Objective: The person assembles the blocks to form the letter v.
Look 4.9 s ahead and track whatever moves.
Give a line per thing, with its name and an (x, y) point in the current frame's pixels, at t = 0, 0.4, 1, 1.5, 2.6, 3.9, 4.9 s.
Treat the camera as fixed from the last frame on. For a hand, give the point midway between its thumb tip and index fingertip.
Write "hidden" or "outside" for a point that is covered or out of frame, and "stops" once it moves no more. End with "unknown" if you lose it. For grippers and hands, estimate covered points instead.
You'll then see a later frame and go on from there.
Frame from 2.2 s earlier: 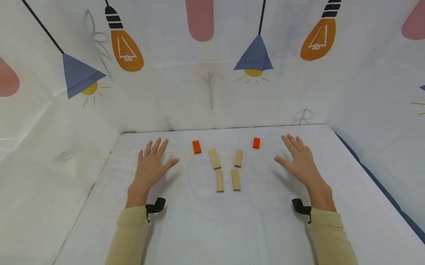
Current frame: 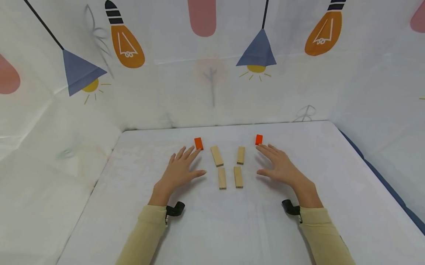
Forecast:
right hand: (259, 161) (253, 164) (247, 168) (241, 173) (239, 177) (240, 180) (241, 184)

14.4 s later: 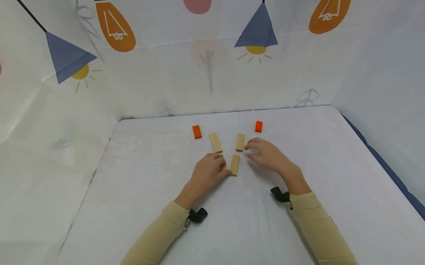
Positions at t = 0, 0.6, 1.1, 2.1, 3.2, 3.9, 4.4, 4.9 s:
right hand: (248, 154) (247, 143) (244, 142) (242, 147) (241, 148) stops

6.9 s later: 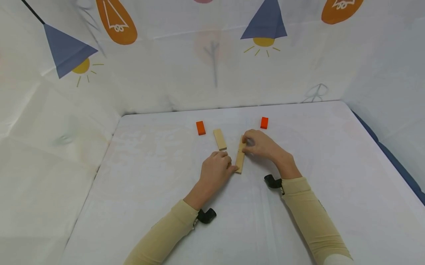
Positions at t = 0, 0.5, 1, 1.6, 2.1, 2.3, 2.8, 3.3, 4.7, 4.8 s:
right hand: (244, 148) (245, 149) (245, 149) (245, 149) (245, 145) (245, 141) (251, 133) (261, 123) (265, 125) (264, 126)

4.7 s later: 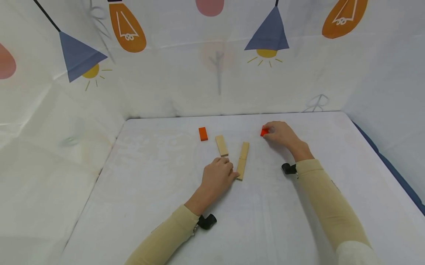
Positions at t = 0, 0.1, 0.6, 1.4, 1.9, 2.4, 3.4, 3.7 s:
small red block: (264, 132) (263, 132) (257, 132) (247, 137) stops
right hand: (266, 132) (266, 133) (259, 133) (248, 138) stops

